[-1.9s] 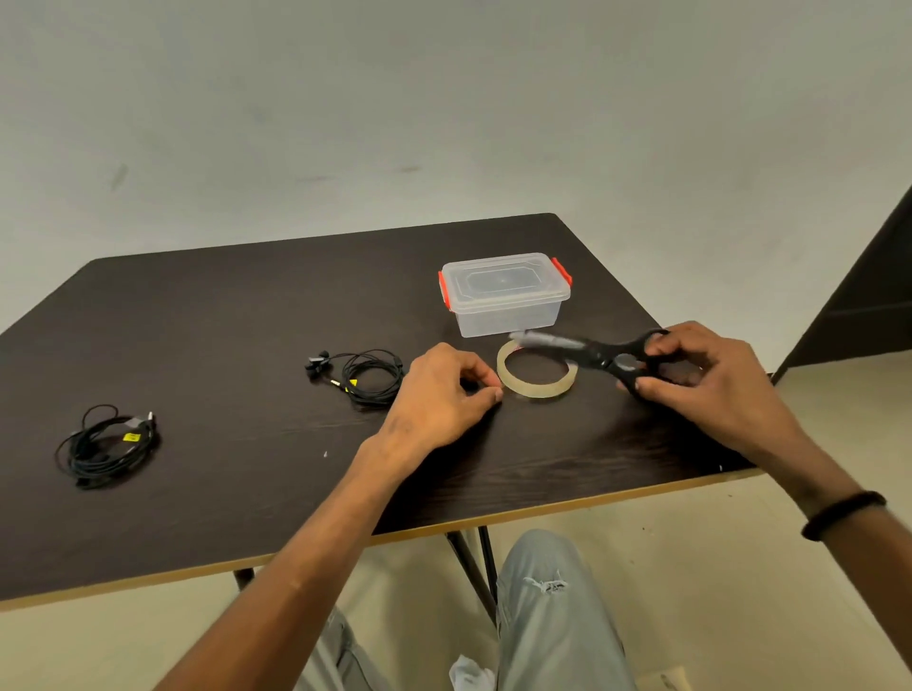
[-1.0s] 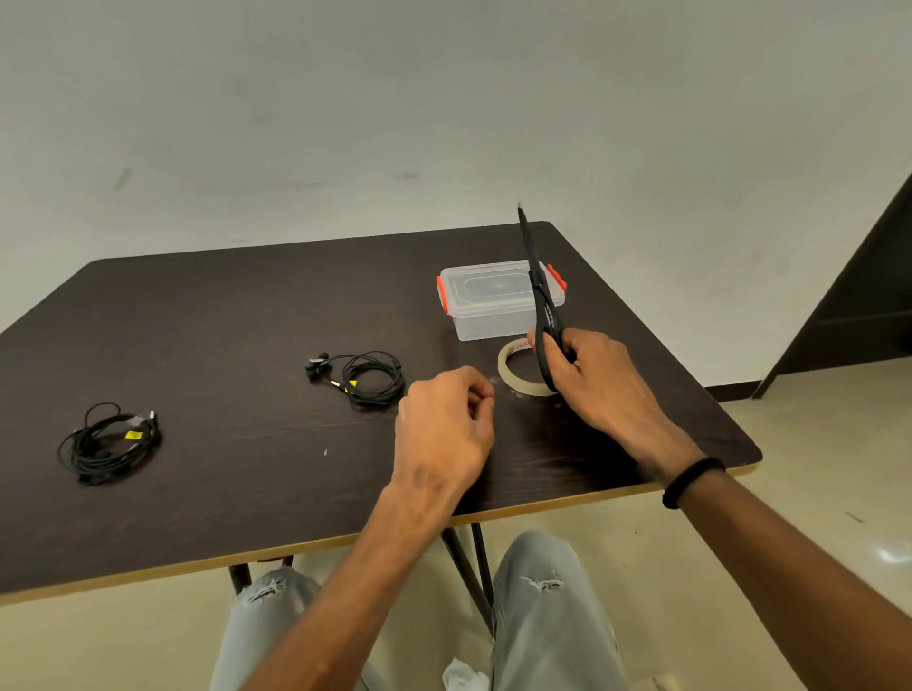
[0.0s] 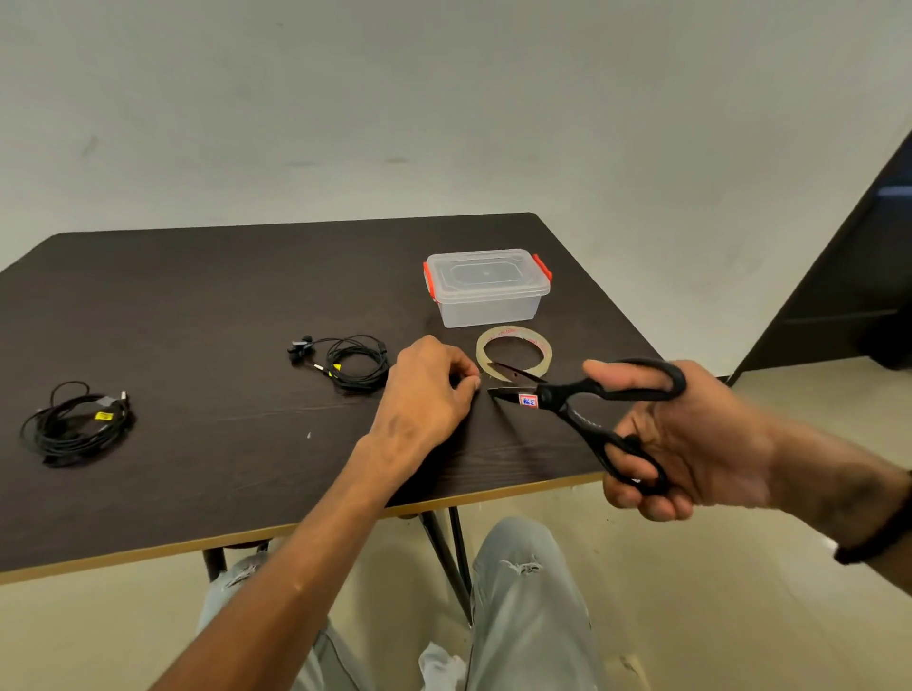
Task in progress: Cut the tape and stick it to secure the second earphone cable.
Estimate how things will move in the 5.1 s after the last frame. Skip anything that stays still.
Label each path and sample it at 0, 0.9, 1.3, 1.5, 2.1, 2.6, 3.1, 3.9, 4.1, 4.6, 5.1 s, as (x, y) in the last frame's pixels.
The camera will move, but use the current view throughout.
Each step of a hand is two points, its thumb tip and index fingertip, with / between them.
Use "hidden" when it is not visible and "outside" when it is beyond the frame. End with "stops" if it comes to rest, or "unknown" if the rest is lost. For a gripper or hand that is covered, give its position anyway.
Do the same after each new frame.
black scissors: (567, 400) (555, 371) (518, 402) (504, 402) (437, 382) stops
small piece of clear tape: hidden hidden (421, 341) (396, 339) (386, 376) (362, 299) (365, 313) (361, 307) (360, 309) (344, 311) (345, 240)
coiled black earphones with yellow tag: (349, 363) (349, 363) (349, 363) (349, 363) (349, 363) (349, 363) (354, 370) (356, 366) (364, 368) (351, 370) (341, 335)
left hand: (474, 374)/(477, 374) (473, 385)/(472, 390) (408, 374)/(420, 358) (393, 373)/(400, 356) (375, 405)/(383, 388) (311, 324)/(316, 318) (351, 342)/(355, 339) (352, 345)/(354, 342) (345, 352)/(342, 329) (336, 353)/(331, 346) (324, 309)/(334, 295)
right hand: (588, 374)/(653, 474) (569, 355)/(626, 423) (540, 458)/(608, 444) (542, 446)/(575, 414) (390, 376)/(394, 374) (358, 329)/(374, 300) (372, 351)/(370, 309) (374, 346)/(366, 300) (374, 350)/(367, 304) (357, 356)/(349, 308) (342, 305)/(358, 243)

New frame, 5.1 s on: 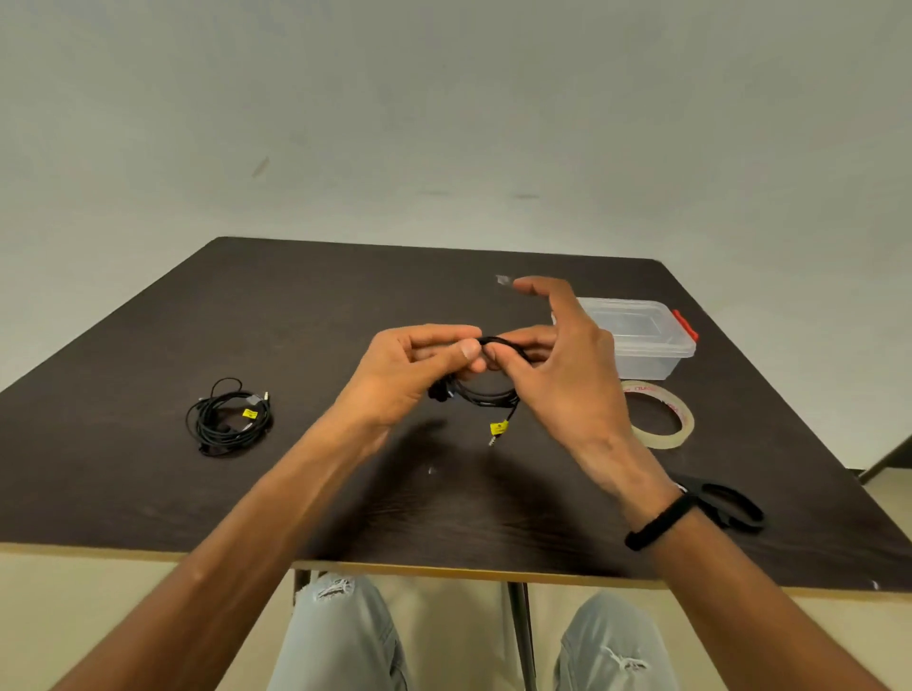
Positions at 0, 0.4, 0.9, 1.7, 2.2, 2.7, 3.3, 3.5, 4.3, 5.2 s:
small piece of clear tape: (503, 281) (534, 305) (525, 349) (538, 345) (550, 349) (555, 368) (562, 394) (550, 396) (525, 388) hidden
coiled black earphones with yellow tag: (483, 375) (489, 377) (509, 384) (514, 389) (524, 393) (524, 393) (534, 433) (530, 436) (514, 432) (522, 444)
left hand: (468, 346)/(476, 331) (478, 324)/(494, 328) (504, 327)/(521, 333) (526, 340)/(530, 348) (532, 344)/(538, 350) (540, 362)/(543, 359) (551, 378)/(555, 384) (539, 378)/(544, 389) (516, 377)/(519, 395) (527, 385)/(536, 396)
right hand: (488, 345)/(514, 285) (541, 333)/(550, 312) (535, 352)/(539, 353) (535, 362)/(551, 349) (551, 362)/(566, 355) (539, 376)/(544, 369) (554, 431)/(539, 427) (529, 447)/(529, 420) (541, 404)/(538, 398) (542, 398)/(546, 404)

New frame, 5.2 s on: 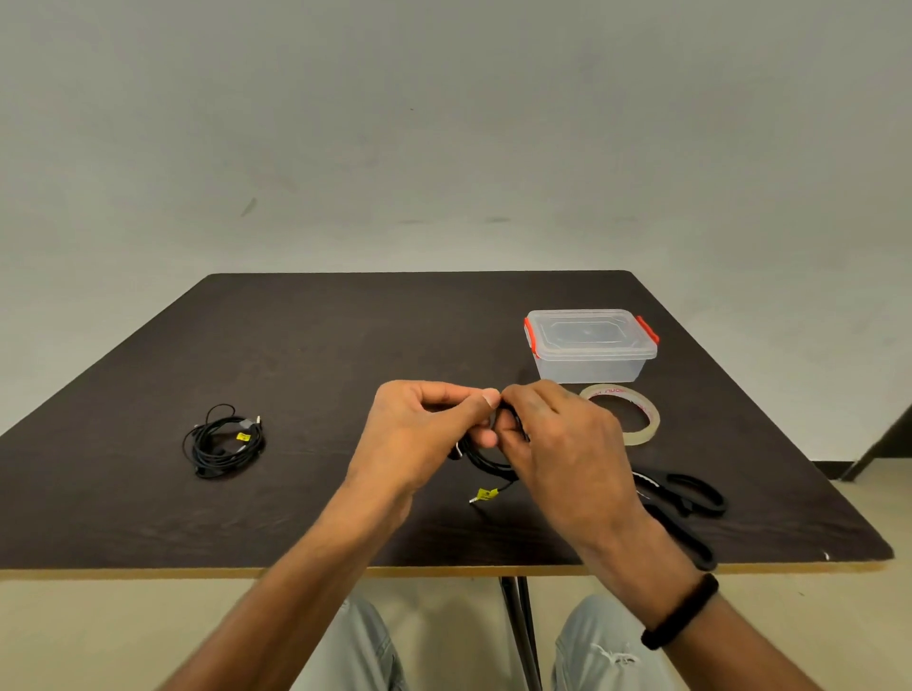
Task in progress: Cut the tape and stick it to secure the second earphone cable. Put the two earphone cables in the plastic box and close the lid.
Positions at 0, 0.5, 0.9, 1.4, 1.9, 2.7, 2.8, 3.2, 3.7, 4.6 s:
black scissors: (658, 492) (658, 492) (658, 492) (658, 492) (639, 474) (653, 459) stops
coiled black earphones with yellow tag: (489, 445) (481, 420) (391, 411) (381, 424) stops
clear plastic box with red latches: (590, 358) (590, 358) (590, 358) (590, 358) (590, 358) (590, 358) (590, 358) (572, 348) (415, 360) (401, 356)
clear plastic lid: (590, 332) (590, 332) (590, 332) (590, 332) (590, 332) (590, 332) (590, 332) (572, 322) (408, 329) (385, 321)
left hand: (492, 391)/(500, 401) (463, 396)/(468, 382) (371, 379)/(376, 379) (405, 392)/(398, 373) (579, 455)/(567, 411) (573, 384)/(555, 379) (544, 336)/(536, 347) (523, 313)/(520, 327) (353, 332)/(360, 338) (333, 325)/(345, 352)
right hand: (507, 403)/(513, 409) (482, 398)/(493, 381) (412, 412)/(424, 402) (438, 404)/(454, 397) (648, 501)/(650, 464) (651, 409)/(657, 390) (659, 347)/(663, 346) (622, 308)/(626, 313) (467, 323)/(469, 324) (470, 317)/(464, 338)

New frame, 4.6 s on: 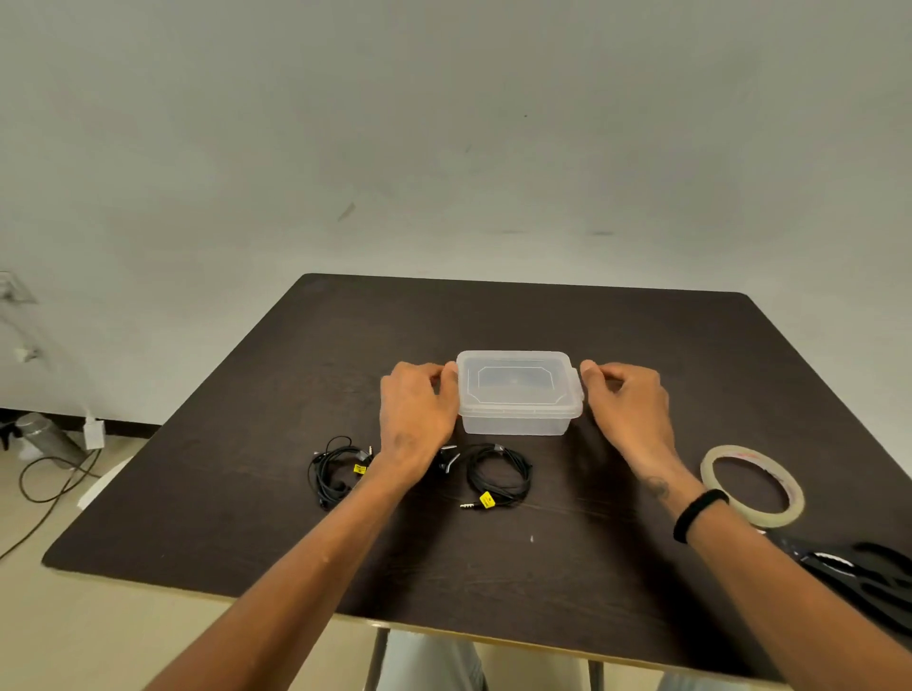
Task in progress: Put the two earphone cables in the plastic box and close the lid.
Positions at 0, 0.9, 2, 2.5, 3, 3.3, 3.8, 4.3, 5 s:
coiled black earphones with yellow tag: (493, 474) (493, 474) (467, 470) (469, 462) (488, 378) (504, 338) (506, 420) (561, 329) (534, 381)
coiled black earphones with yellow tag: (338, 473) (338, 473) (347, 471) (349, 479) (402, 397) (439, 353) (437, 370) (476, 357) (504, 397)
clear plastic lid: (519, 382) (418, 321) (305, 403) stops
left hand: (447, 364)/(456, 390) (376, 332)/(353, 308) (342, 495)/(356, 472) (338, 509)/(352, 479) (394, 431)/(408, 408) (447, 385)/(450, 361) (431, 401)/(444, 375) (468, 387)/(480, 365) (481, 412)/(496, 403)
right hand: (590, 364)/(580, 383) (481, 316)/(492, 281) (482, 490)/(486, 475) (502, 474)/(499, 478) (510, 360)/(500, 362) (537, 319)/(522, 322) (532, 413)/(527, 411) (586, 324)/(583, 318) (547, 390)/(541, 385)

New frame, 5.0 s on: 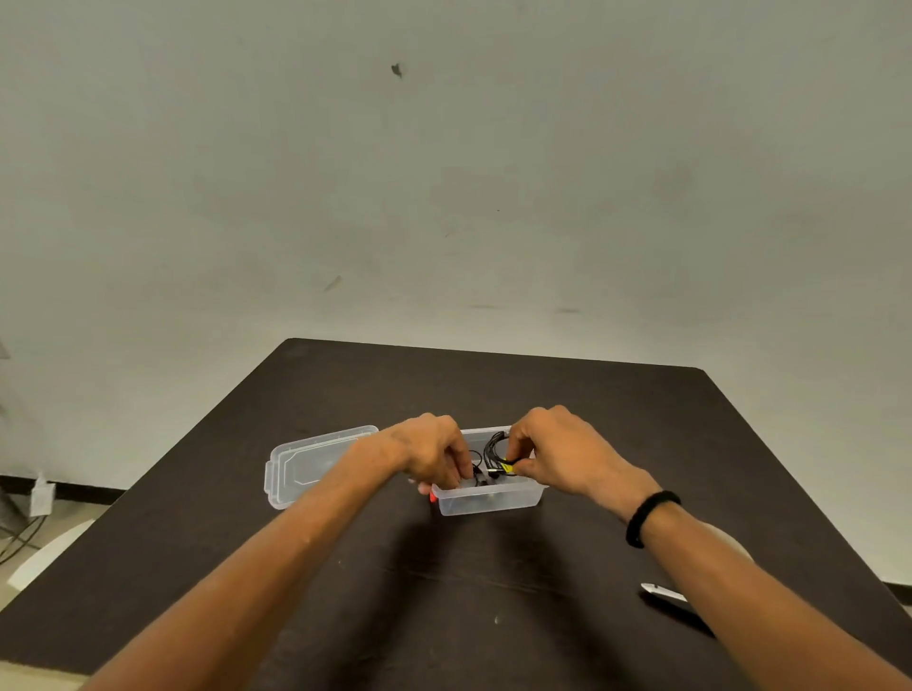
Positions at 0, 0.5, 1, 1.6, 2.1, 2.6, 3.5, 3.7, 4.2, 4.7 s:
coiled black earphones with yellow tag: (500, 454) (503, 466) (492, 467) (493, 483) (493, 483) hidden hidden hidden hidden hidden
clear plastic box with red latches: (489, 477) (489, 477) (489, 477) (489, 477) (489, 477) (489, 477) (491, 485) (489, 486) (480, 448) (478, 378)
clear plastic lid: (314, 464) (314, 464) (320, 464) (373, 402) (468, 448) (482, 459) (491, 462) (490, 462) (481, 426) (478, 359)
left hand: (451, 484)/(465, 475) (392, 456)/(381, 423) (356, 502)/(345, 425) (423, 453)/(411, 353) (419, 429)/(423, 433) (432, 441)/(424, 440) (445, 453)/(427, 460) (437, 443)/(428, 453) (438, 420)/(427, 414) (443, 361)/(442, 349)
right hand: (513, 462)/(508, 458) (506, 439)/(498, 440) (519, 443)/(504, 455) (454, 351)/(450, 409) (528, 428)/(533, 414) (530, 435)/(535, 435) (536, 444)/(546, 464) (537, 443)/(549, 473) (516, 424)/(527, 445) (512, 362)/(516, 364)

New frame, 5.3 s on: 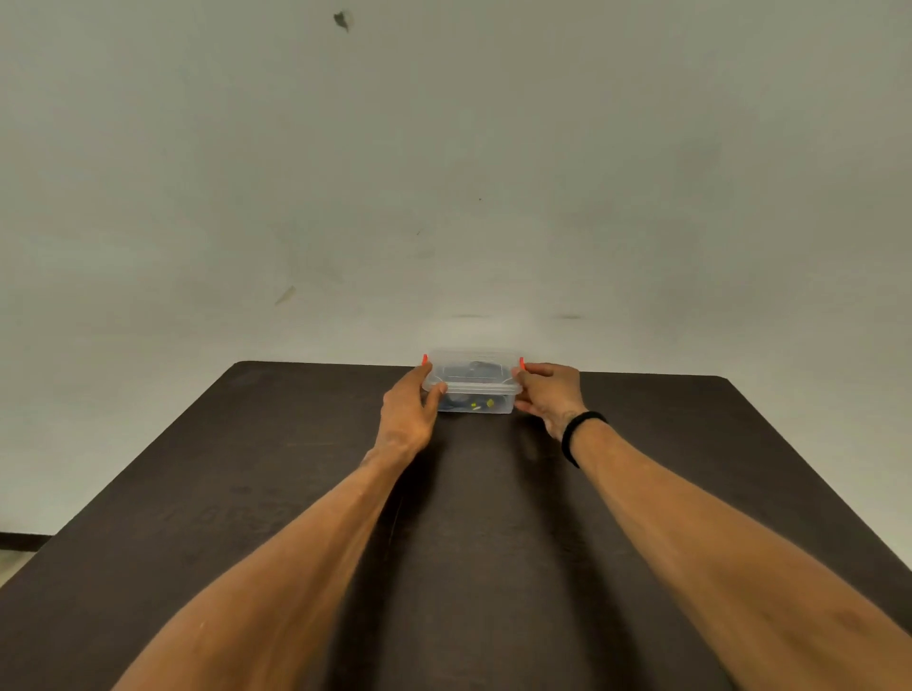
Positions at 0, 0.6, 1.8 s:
left hand: (445, 389)/(424, 362) (731, 663)/(693, 562) outside/(805, 558)
right hand: (513, 372)/(518, 371) outside/(880, 678) outside

